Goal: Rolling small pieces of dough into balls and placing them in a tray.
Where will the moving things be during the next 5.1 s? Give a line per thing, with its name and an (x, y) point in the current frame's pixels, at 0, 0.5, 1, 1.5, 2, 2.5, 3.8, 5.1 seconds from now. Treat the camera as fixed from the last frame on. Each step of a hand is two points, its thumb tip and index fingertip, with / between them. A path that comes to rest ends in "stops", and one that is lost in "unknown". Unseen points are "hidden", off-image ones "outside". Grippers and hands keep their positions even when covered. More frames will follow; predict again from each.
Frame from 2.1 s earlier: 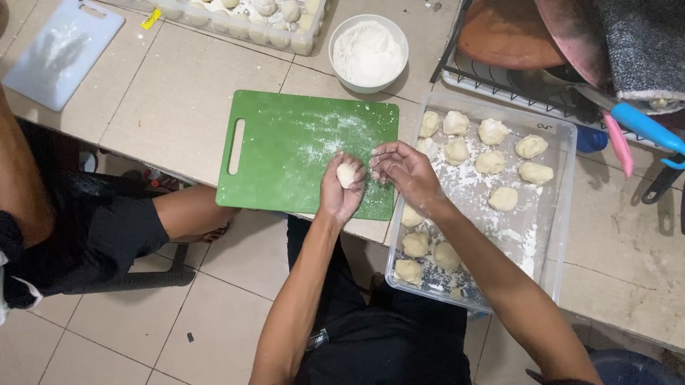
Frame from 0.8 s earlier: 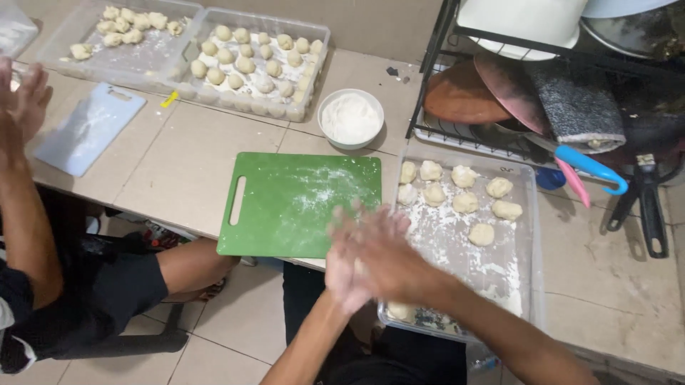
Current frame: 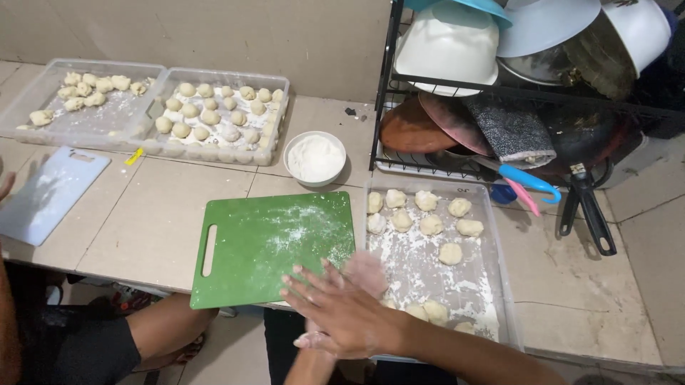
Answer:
small pale dough ball: hidden hidden hidden (315, 265) (323, 253) hidden (332, 247) (355, 236)
right hand: (315, 304)/(298, 258) (305, 303)/(291, 253) (295, 334)/(288, 275) (318, 287)/(313, 245) (325, 267)/(321, 239) (322, 267)/(319, 240) (333, 270)/(325, 234) (361, 221)/(349, 226)

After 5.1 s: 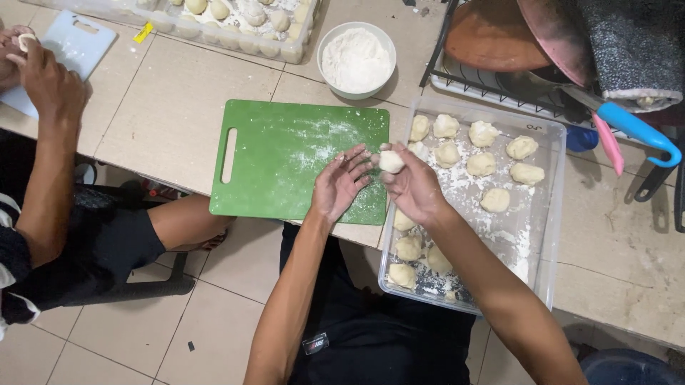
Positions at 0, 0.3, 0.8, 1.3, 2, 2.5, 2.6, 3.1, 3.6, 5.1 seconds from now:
small pale dough ball: (391, 161) (406, 175) (393, 163) (412, 185) (412, 191) (394, 170) (402, 174) (383, 176) (409, 187) (403, 173)
right hand: (401, 145)/(386, 149) (403, 143)/(401, 167) (403, 145)/(384, 149) (405, 147)/(416, 177) (403, 147)/(416, 182) (400, 150)/(386, 159) (407, 147)/(395, 167) (385, 160)/(377, 158) (409, 145)/(411, 178) (412, 142)/(397, 161)

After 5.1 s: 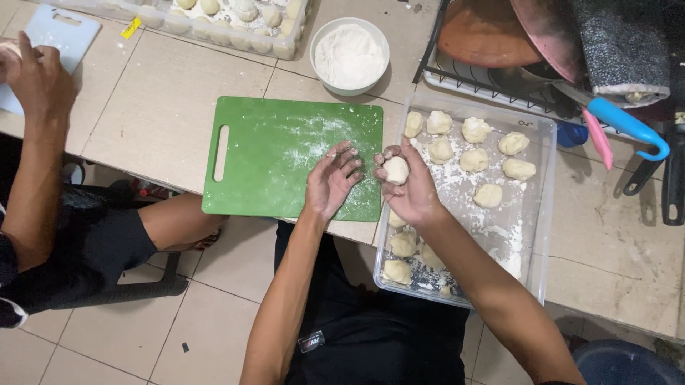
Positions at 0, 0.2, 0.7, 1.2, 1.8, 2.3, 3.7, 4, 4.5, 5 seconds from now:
small pale dough ball: (396, 170) (407, 182) (395, 161) (392, 191) (388, 177) (390, 159) (407, 177) (394, 159) (412, 182) (376, 168)
right hand: (405, 139)/(389, 158) (409, 139)/(410, 172) (409, 137)/(391, 147) (391, 148)/(389, 177) (394, 146)/(383, 164) (403, 145)/(393, 140) (411, 136)/(409, 167) (406, 139)/(389, 140) (405, 141)/(412, 172) (382, 150)/(365, 157)

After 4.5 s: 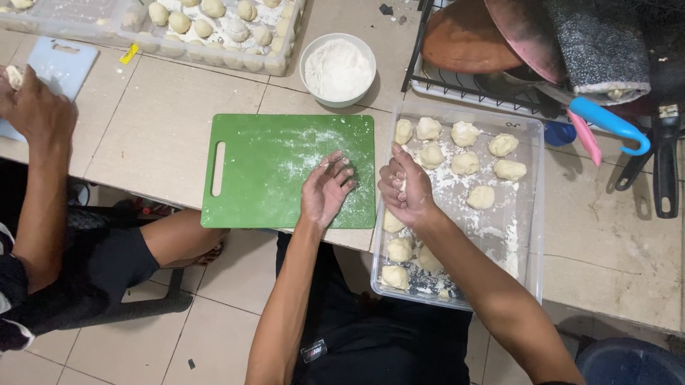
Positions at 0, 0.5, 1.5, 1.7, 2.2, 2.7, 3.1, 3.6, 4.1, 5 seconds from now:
small pale dough ball: (404, 186) (368, 175) (385, 204) (367, 185) (384, 180) (386, 193) (390, 181) (373, 179) (339, 182) (335, 175)
left hand: (324, 164)/(339, 152) (324, 163)/(339, 151) (324, 164)/(338, 152) (325, 164)/(338, 152) (326, 164)/(338, 151) (325, 165)/(338, 152) (325, 165)/(338, 152) (326, 165)/(340, 152) (335, 158)/(353, 156) (328, 161)/(346, 151)
right hand: (395, 147)/(403, 177) (372, 157)/(356, 164) (376, 166)/(382, 193) (374, 173)/(359, 168) (388, 156)/(377, 168) (386, 156)/(380, 179) (399, 155)/(382, 166) (382, 166)/(368, 162) (362, 195)/(362, 145) (346, 213)/(337, 212)

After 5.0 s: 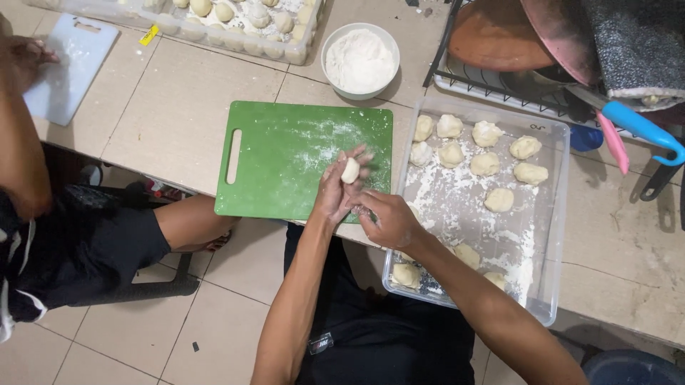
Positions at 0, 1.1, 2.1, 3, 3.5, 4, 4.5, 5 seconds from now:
small pale dough ball: (350, 170) (336, 169) (325, 171) (339, 169) (336, 181) (351, 177) (356, 185) (362, 170)
left hand: (344, 155)/(363, 146) (328, 154)/(345, 147) (317, 153)/(332, 161) (333, 153)/(346, 151) (329, 149)/(332, 174) (354, 166)/(353, 143) (344, 176)/(360, 142) (357, 168)/(357, 155)
right hand: (359, 209)/(351, 208) (355, 211)/(352, 213) (355, 211)/(351, 213) (354, 211)/(353, 214) (354, 211)/(354, 215) (366, 191)/(363, 172) (356, 190)/(360, 170) (371, 171)/(370, 164)

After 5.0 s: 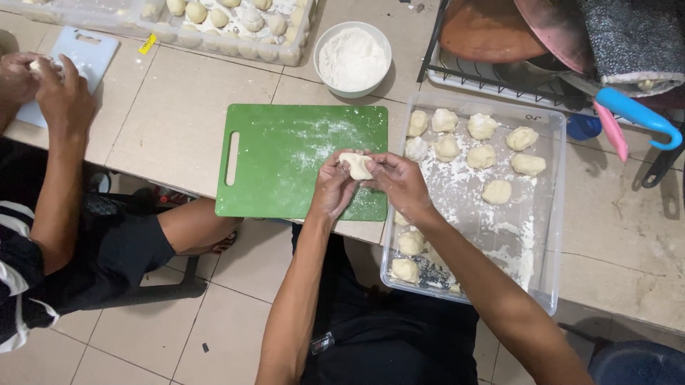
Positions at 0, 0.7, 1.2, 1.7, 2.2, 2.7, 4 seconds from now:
small pale dough ball: (356, 166) (363, 169) (357, 163) (357, 167) (358, 174) (357, 174) (339, 163)
left hand: (352, 164)/(352, 151) (344, 166)/(361, 151) (359, 165)/(359, 147) (356, 171)/(364, 147) (349, 167)/(367, 155) (350, 168)/(364, 160) (330, 155)/(342, 150)
right hand: (364, 166)/(364, 159) (370, 170)/(372, 164) (366, 180)/(364, 155) (364, 177)/(361, 160) (366, 177)/(361, 163) (358, 177)/(356, 167) (358, 186)/(352, 172)

